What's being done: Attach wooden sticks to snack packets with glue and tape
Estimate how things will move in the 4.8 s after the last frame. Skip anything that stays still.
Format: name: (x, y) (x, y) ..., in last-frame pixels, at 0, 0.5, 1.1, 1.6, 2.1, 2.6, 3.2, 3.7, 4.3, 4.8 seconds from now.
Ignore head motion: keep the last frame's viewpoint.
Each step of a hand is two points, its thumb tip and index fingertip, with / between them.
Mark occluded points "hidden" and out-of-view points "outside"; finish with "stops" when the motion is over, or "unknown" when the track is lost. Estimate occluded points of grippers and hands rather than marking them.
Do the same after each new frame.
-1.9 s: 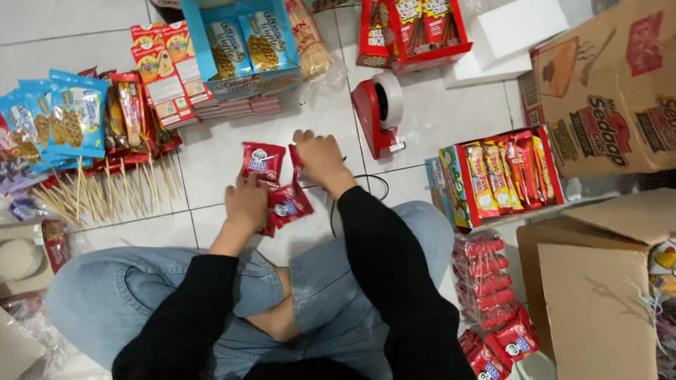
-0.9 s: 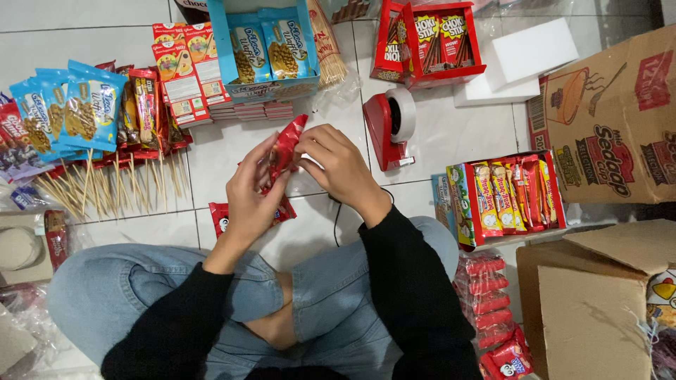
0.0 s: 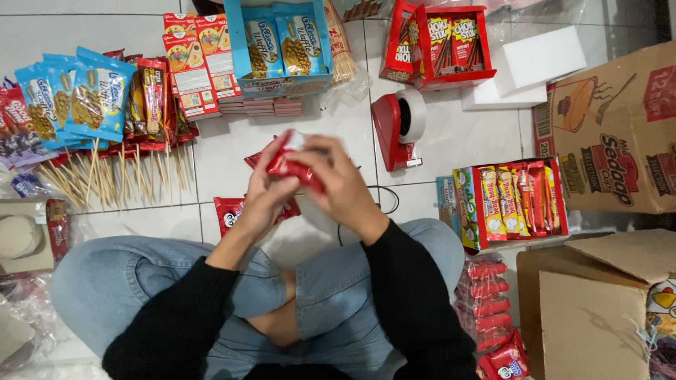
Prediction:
red panda snack packet: (293, 164) (301, 168) (304, 171) (281, 170) (263, 166) (266, 168) (277, 165) (261, 165) (268, 168) (267, 160)
left hand: (297, 178)/(284, 137) (280, 167)/(296, 139) (294, 175)/(300, 142) (265, 157)/(272, 144) (242, 147)/(246, 133) (250, 148)/(256, 141) (270, 154)/(270, 141) (239, 145)/(241, 145) (249, 142)/(253, 149) (282, 159)/(254, 146)
right hand: (293, 181)/(289, 154) (300, 176)/(301, 158) (300, 165)/(305, 165) (278, 181)/(290, 170) (271, 184)/(277, 170) (280, 173)/(278, 171) (294, 165)/(293, 166) (269, 182)/(275, 171) (289, 171)/(291, 174) (282, 180)/(293, 167)

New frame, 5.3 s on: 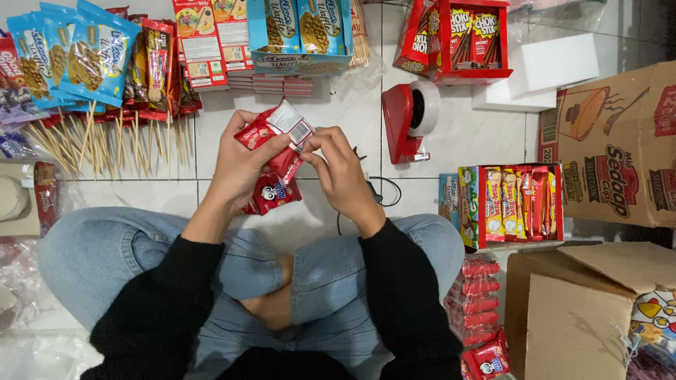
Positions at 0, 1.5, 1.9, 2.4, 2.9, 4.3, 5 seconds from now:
red panda snack packet: (277, 139) (302, 148) (308, 151) (297, 158) (309, 140) (296, 157) (290, 166)
left hand: (288, 134)/(266, 124) (290, 146)/(295, 131) (294, 147)/(296, 141) (290, 150)/(296, 148) (285, 140)/(285, 141) (300, 177)/(284, 139) (303, 180)/(293, 145)
right hand: (303, 152)/(303, 152) (308, 145)/(311, 148) (323, 141)/(323, 147) (302, 156)/(309, 156) (313, 153)/(322, 140) (311, 151)/(315, 156) (286, 160)/(297, 158)

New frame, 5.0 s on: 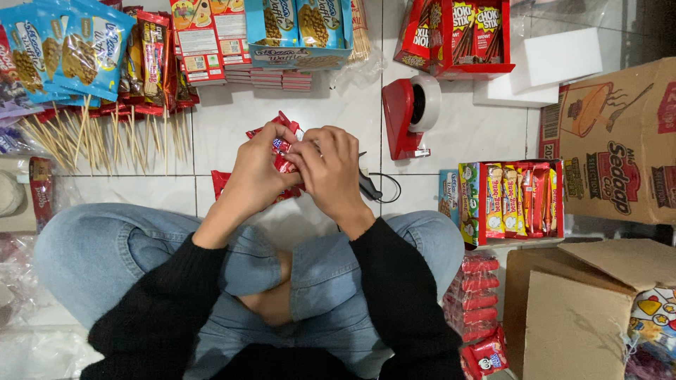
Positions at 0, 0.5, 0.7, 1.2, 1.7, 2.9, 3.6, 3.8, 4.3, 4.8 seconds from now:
red panda snack packet: (288, 161) (294, 133) (288, 128) (287, 128) (283, 119) (244, 169) (256, 169) (259, 173) (259, 163) (244, 157)
wooden skewer: hidden hidden hidden hidden hidden (273, 231) (278, 226) (276, 227) (266, 224) (255, 218)
black hot glue gun: (368, 185) (368, 185) (368, 185) (368, 185) (368, 185) (368, 185) (368, 185) (368, 185) (346, 170) (359, 125)
left hand: (302, 176)/(291, 140) (289, 133)/(277, 115) (293, 136)/(279, 118) (299, 142)/(280, 119) (291, 130)/(241, 95) (262, 199)/(216, 138) (275, 206)/(232, 142) (272, 202)/(235, 143) (272, 198)/(233, 134) (258, 189)/(219, 126)
right hand: (284, 155)/(296, 153) (335, 109)/(339, 100) (371, 79)/(370, 76) (360, 51)/(360, 58) (367, 67)/(369, 67) (295, 280)/(293, 279) (292, 273)/(291, 276) (290, 273)/(287, 277) (365, 185)/(374, 162) (368, 153)/(382, 128)

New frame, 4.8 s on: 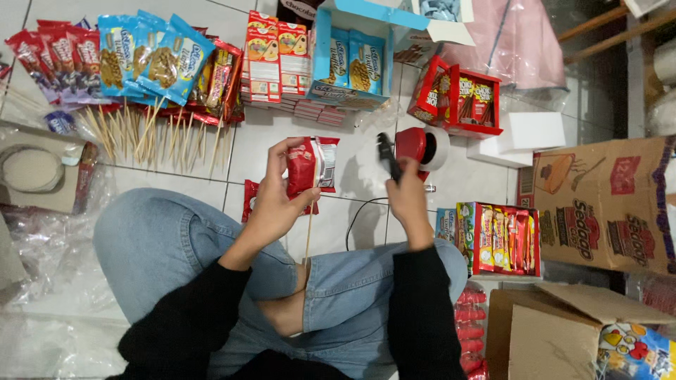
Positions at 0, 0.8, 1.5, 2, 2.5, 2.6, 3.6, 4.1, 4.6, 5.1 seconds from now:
red panda snack packet: (312, 165) (333, 184) (325, 176) (326, 176) (322, 172) (320, 170) (318, 167) (322, 169) (328, 172) (336, 182)
wooden skewer: (311, 216) (325, 229) (322, 222) (323, 221) (323, 219) (323, 216) (328, 213) (328, 215) (329, 217) (331, 221)
black hot glue gun: (389, 157) (376, 195) (372, 199) (365, 200) (379, 173) (368, 185) (367, 191) stops
left hand: (317, 192)/(298, 137) (337, 210)/(329, 160) (331, 201)/(315, 151) (331, 202)/(317, 152) (328, 200)/(307, 148) (327, 197)/(302, 145) (329, 198)/(297, 142) (332, 199)/(300, 149) (331, 199)/(305, 153) (336, 208)/(319, 163)
right hand: (390, 183)/(402, 164) (369, 214)/(372, 219) (367, 218)/(378, 227) (369, 224)/(376, 231) (376, 197)/(386, 177) (374, 213)/(384, 190) (330, 230)/(327, 222) (330, 230)/(325, 223) (328, 230)/(321, 226) (342, 202)/(343, 202)

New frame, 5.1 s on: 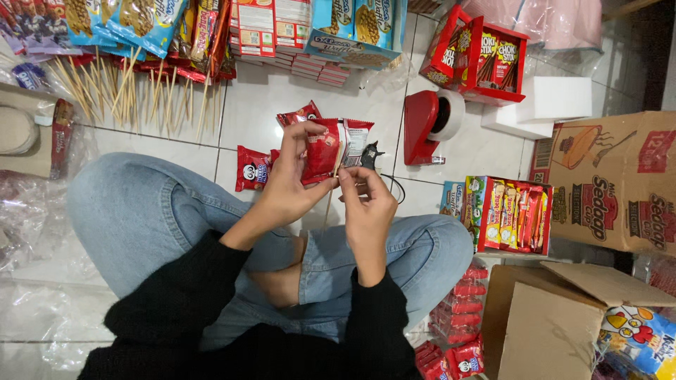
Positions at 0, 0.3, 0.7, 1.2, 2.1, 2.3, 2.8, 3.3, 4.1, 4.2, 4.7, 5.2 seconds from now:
red panda snack packet: (337, 150) (340, 152) (341, 152) (341, 155) (343, 161) (340, 161) (335, 159) (337, 162) (320, 170) (320, 170) (325, 164) (324, 156)
wooden skewer: (331, 193) (331, 195) (331, 198) (328, 200) (342, 196) (336, 199) (338, 202) stops
left hand: (336, 179)/(317, 128) (338, 184)/(327, 131) (338, 185)/(324, 127) (336, 186)/(326, 131) (336, 176)/(330, 140) (334, 177)/(325, 142) (333, 173)/(324, 136) (334, 175)/(331, 135) (325, 159)/(310, 157) (319, 161)/(309, 156) (340, 173)/(316, 149) (334, 161)/(315, 136)
right hand: (343, 172)/(344, 173) (347, 176)/(349, 175) (348, 179)/(349, 180) (345, 181)/(344, 178) (341, 183)/(353, 178) (342, 183)/(353, 178) (336, 189)/(352, 174) (336, 191)/(351, 178) (325, 191)/(326, 183) (326, 192)/(325, 185) (337, 189)/(333, 181) (335, 193)/(342, 182)

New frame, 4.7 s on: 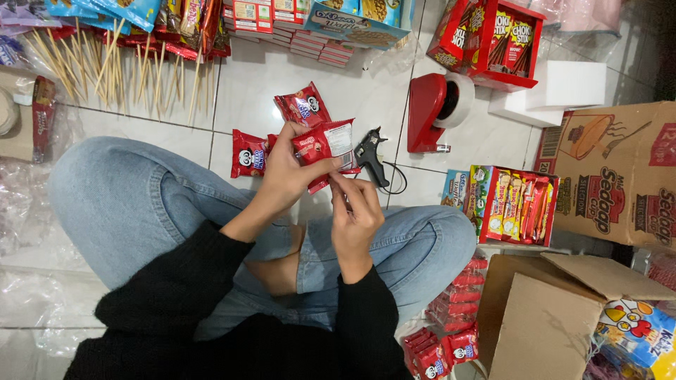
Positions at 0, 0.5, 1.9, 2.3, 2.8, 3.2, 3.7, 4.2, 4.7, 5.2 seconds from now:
red panda snack packet: (325, 152) (325, 145) (346, 169) (348, 168) (347, 168) (348, 173) (357, 183) (355, 183) (358, 192) (357, 199)
wooden skewer: (343, 196) (343, 193) (330, 220) (335, 218) (335, 218) (331, 222) (327, 229) (327, 228) (321, 242) (316, 248)
piece of clear tape: hidden hidden hidden hidden (437, 156) (441, 156) (368, 173) (364, 172) (362, 178) (357, 175)
left hand: (341, 162)/(316, 136) (336, 149)/(315, 122) (339, 173)/(334, 145) (350, 173)/(343, 144) (348, 173)/(342, 145) (344, 175)/(336, 146) (353, 192)/(349, 155) (356, 192)/(351, 156) (358, 200)/(357, 166) (358, 205)/(359, 175)
right hand: (338, 179)/(334, 172) (336, 183)/(344, 172) (449, 140)/(443, 141) (452, 142)/(461, 134) (440, 155)/(435, 158) (437, 162)/(437, 160) (373, 177)/(366, 174) (374, 178)/(366, 173) (371, 187)/(360, 178) (371, 191)/(355, 175)

